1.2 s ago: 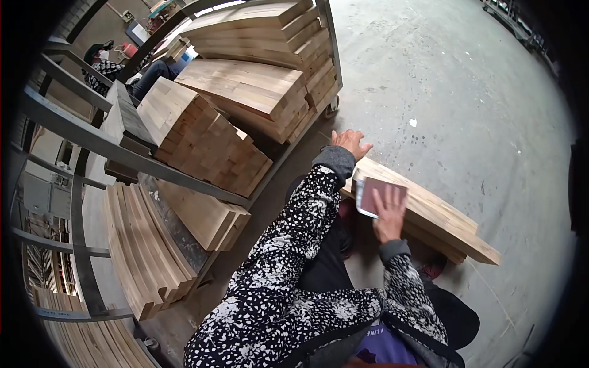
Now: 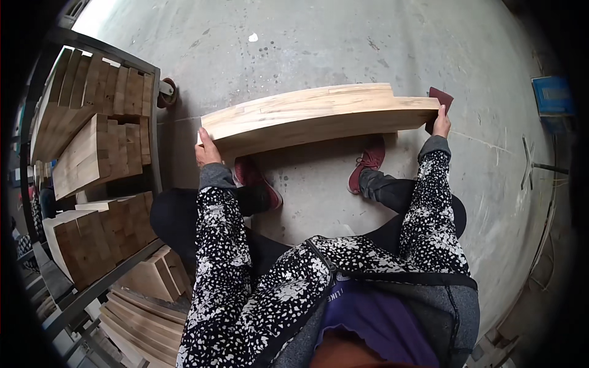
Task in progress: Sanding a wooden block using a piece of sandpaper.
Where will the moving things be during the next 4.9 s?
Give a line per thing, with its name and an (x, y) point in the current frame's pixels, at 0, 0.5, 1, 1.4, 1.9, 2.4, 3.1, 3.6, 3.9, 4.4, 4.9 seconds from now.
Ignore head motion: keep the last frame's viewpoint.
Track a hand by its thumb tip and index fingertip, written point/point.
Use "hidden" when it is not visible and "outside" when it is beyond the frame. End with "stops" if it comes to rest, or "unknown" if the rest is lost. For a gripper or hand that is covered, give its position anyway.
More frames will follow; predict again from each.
maroon sandpaper pad: (440, 103) (421, 93) (258, 137) (411, 101) (238, 139) (402, 97) (286, 135) (324, 120) (243, 155) (397, 117) (261, 152)
left hand: (201, 127)/(203, 138) (218, 119)/(216, 134) (201, 73)/(200, 75) (160, 46)/(177, 39) (160, 27)/(178, 34) (137, 60)/(157, 60) (143, 57)/(168, 50) (152, 46)/(169, 42) (165, 36)/(182, 31) (152, 46)/(171, 34) (169, 43)/(183, 37)
right hand: (443, 103)/(436, 106) (415, 97)/(417, 96) (273, 143)/(253, 129) (403, 113)/(406, 99) (244, 151)/(226, 139) (387, 105)/(395, 89) (308, 146)/(287, 131) (322, 136)/(317, 114) (266, 162)/(246, 150) (384, 128)/(391, 110) (274, 163)/(254, 150)

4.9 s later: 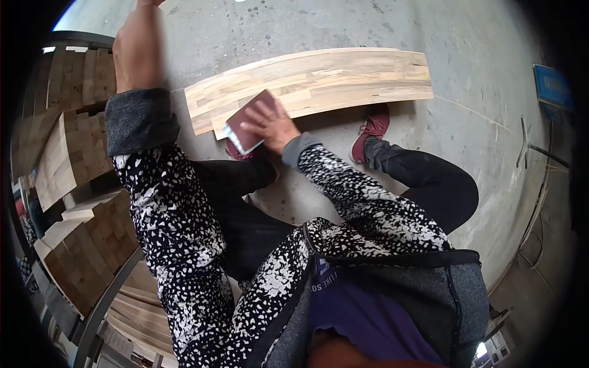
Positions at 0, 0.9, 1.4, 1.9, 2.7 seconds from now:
maroon sandpaper pad: (251, 121) (225, 114) (412, 76) (257, 94) (373, 69)
right hand: (267, 133)/(244, 121) (244, 127)/(223, 114) (392, 75)/(404, 67) (268, 110)/(250, 94) (367, 81)/(370, 67)

